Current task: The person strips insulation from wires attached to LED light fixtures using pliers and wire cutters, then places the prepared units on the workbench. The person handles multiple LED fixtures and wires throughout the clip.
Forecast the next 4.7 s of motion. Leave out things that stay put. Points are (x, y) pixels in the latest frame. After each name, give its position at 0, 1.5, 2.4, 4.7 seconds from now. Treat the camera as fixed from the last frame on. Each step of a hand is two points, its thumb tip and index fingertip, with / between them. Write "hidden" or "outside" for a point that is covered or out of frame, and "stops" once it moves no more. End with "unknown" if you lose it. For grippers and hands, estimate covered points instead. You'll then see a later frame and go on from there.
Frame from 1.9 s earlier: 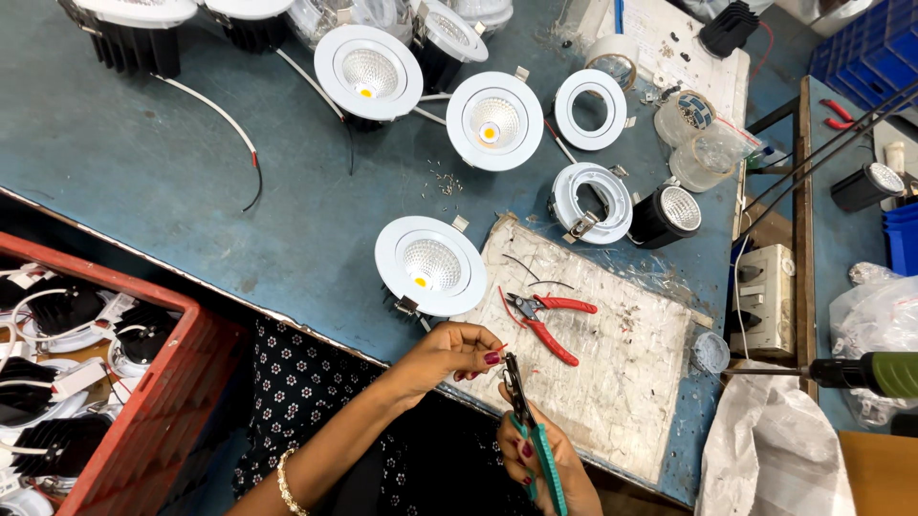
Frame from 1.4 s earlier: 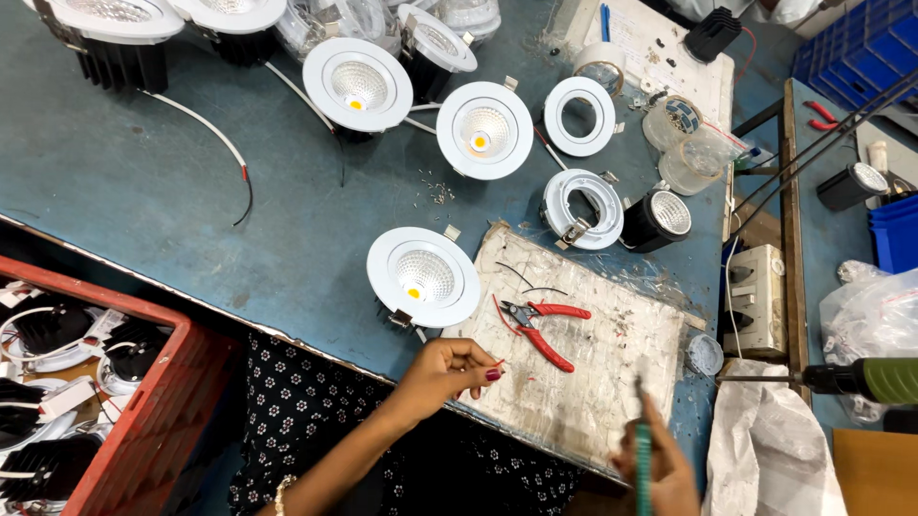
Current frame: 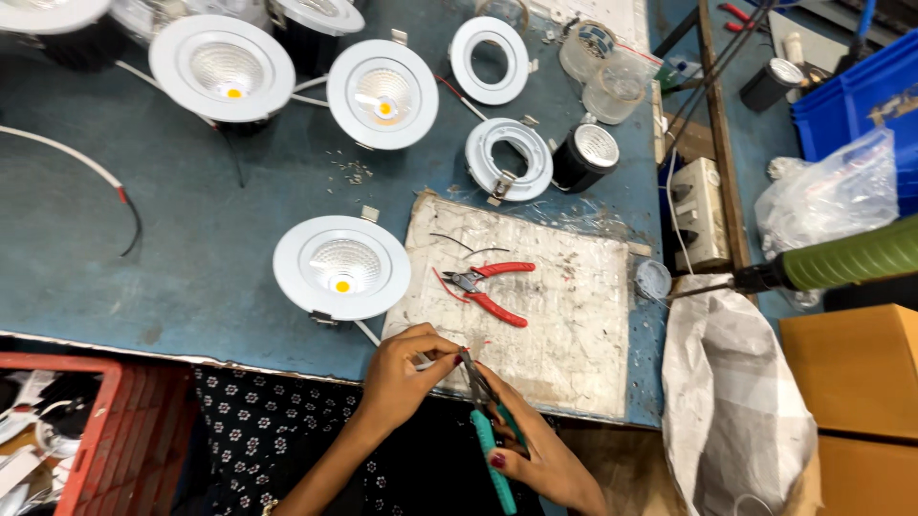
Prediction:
green-handled wire stripper: (488, 416) (488, 405) (558, 340) (552, 317)
white round LED downlight with cable: (341, 269) (340, 269) (336, 270) outside
white round LED downlight with cable: (57, 22) (57, 22) (57, 22) outside
left hand: (454, 358)/(456, 351) (446, 362)/(451, 356) (452, 381)/(456, 372) outside
right hand: (490, 449)/(480, 366) (480, 438)/(478, 375) (536, 350)/(574, 312) (552, 320)/(569, 304)

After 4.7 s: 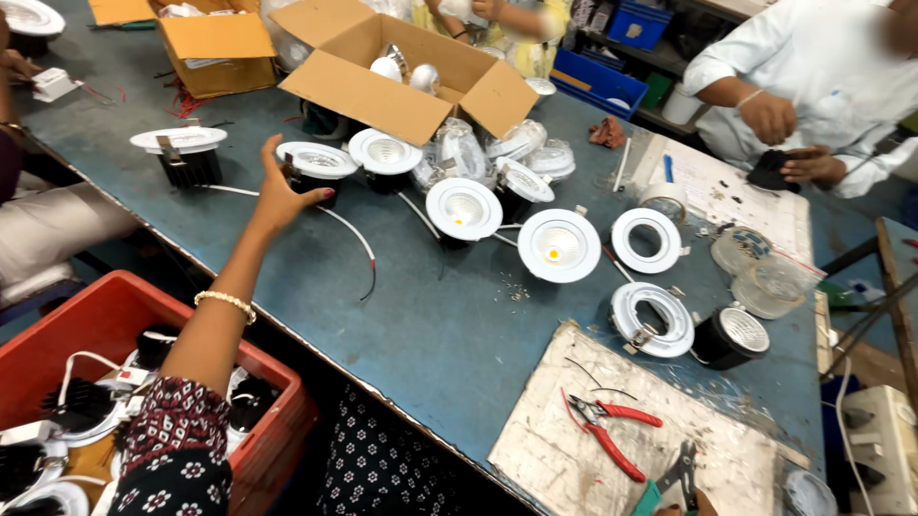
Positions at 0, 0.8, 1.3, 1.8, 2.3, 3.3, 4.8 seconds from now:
red-handled wire cutters: (605, 426) (605, 426) (605, 414) (646, 416) outside outside (606, 465)
white round LED downlight with cable: (316, 168) (378, 291) (482, 342) (498, 333) (491, 345) stops
left hand: (334, 191)/(281, 132) (373, 328)/(344, 296) (481, 379)/(463, 338) (507, 488)/(529, 472) (574, 470)/(576, 477) (572, 473)/(575, 489) (567, 431)/(570, 439)
right hand: (674, 487)/(695, 475) (650, 455)/(683, 425) (615, 452)/(624, 392) (641, 435)/(656, 403) outside outside (599, 484)/(602, 484)

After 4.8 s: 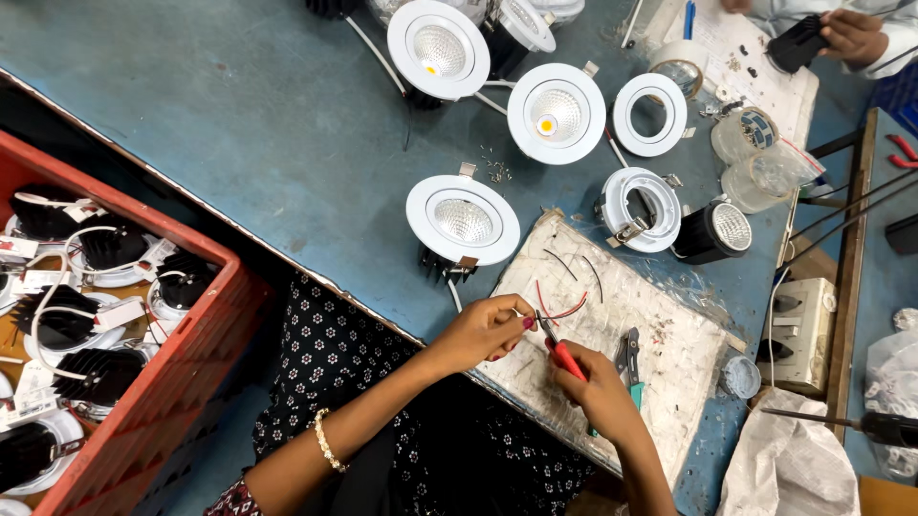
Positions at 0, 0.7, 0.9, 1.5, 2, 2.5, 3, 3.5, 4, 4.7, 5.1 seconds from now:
green-handled wire stripper: (628, 373) (628, 373) (628, 373) (628, 373) (628, 373) (628, 373) (628, 373) (623, 372) (588, 421) (523, 408) (532, 412)
red-handled wire cutters: (562, 353) (575, 359) (569, 337) (614, 340) (565, 294) (581, 297) stops
left hand: (529, 324)/(531, 331) (523, 319)/(526, 325) (527, 332)/(530, 342) (519, 338)/(522, 352) (515, 340)/(524, 334) (526, 351)/(519, 350) (515, 339)/(516, 343) (517, 339)/(516, 339) (518, 339)/(519, 341) (523, 346)/(520, 345) (526, 349)/(521, 347)
right hand: (553, 372)/(555, 370) (563, 372)/(566, 365) (548, 353)/(545, 337) (609, 348)/(617, 323) (558, 310)/(573, 278) (547, 346)/(543, 344) (541, 352)/(530, 347) (589, 380)/(646, 370) (600, 428)/(563, 375) (506, 421)/(526, 368) (531, 418)/(514, 369)

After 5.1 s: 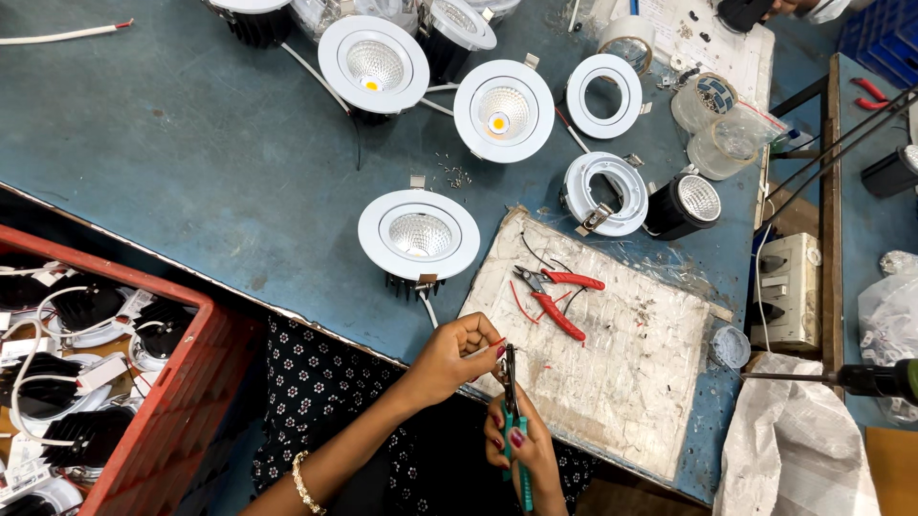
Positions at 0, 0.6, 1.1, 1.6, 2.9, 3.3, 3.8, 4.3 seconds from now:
left hand: (503, 353)/(498, 351) (497, 351)/(498, 349) (502, 356)/(504, 353) (496, 358)/(501, 356) (502, 361)/(509, 357) (504, 364)/(506, 362) stops
right hand: (514, 422)/(497, 373) (502, 425)/(502, 372) (507, 437)/(515, 383) (517, 437)/(501, 383) (496, 463)/(531, 367) (539, 425)/(527, 383) (515, 450)/(521, 381) (518, 445)/(521, 383)

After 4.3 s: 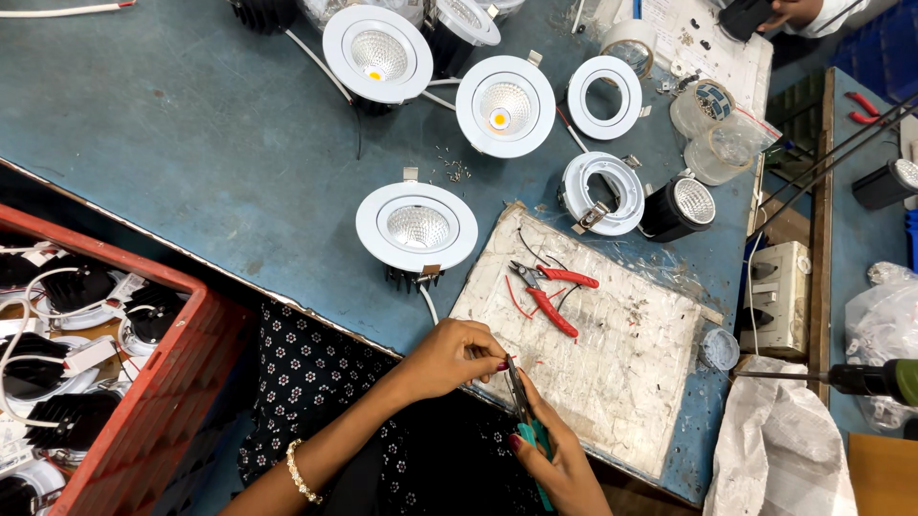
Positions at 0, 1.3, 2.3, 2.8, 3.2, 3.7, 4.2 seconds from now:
green-handled wire stripper: (526, 419) (570, 426) (530, 417) (533, 416) (539, 411) (606, 376) (609, 381)
left hand: (500, 365)/(502, 363) (494, 359)/(504, 355) (502, 360)/(503, 357) (500, 359)/(502, 362) (500, 357)/(506, 357) (490, 344)/(502, 337) (503, 363)/(508, 359)
right hand: (514, 439)/(518, 378) (533, 461)/(557, 366) (521, 441)/(524, 380) (533, 416)/(523, 377) (531, 431)/(514, 390) (596, 380)/(632, 346) (599, 383)/(632, 357)

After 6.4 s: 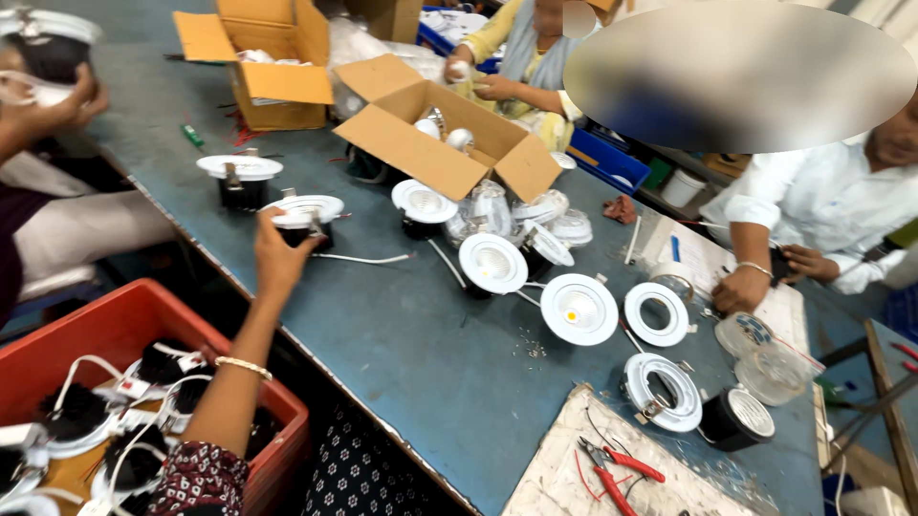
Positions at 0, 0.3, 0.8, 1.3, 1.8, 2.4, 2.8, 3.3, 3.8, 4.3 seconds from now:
red-handled wire cutters: (615, 470) (615, 470) (615, 470) (615, 470) (629, 466) outside outside outside outside outside
white round LED downlight with cable: (306, 221) (344, 243) stops
white round LED downlight with cable: (492, 265) (492, 265) (501, 255) (476, 406) (529, 393) (500, 410) (507, 402) (507, 403) stops
left hand: (325, 234)/(280, 205) (377, 259)/(356, 220) (513, 286)/(496, 259) (451, 451)/(460, 407) (538, 498)/(563, 476) outside outside outside outside (594, 502)/(593, 509)

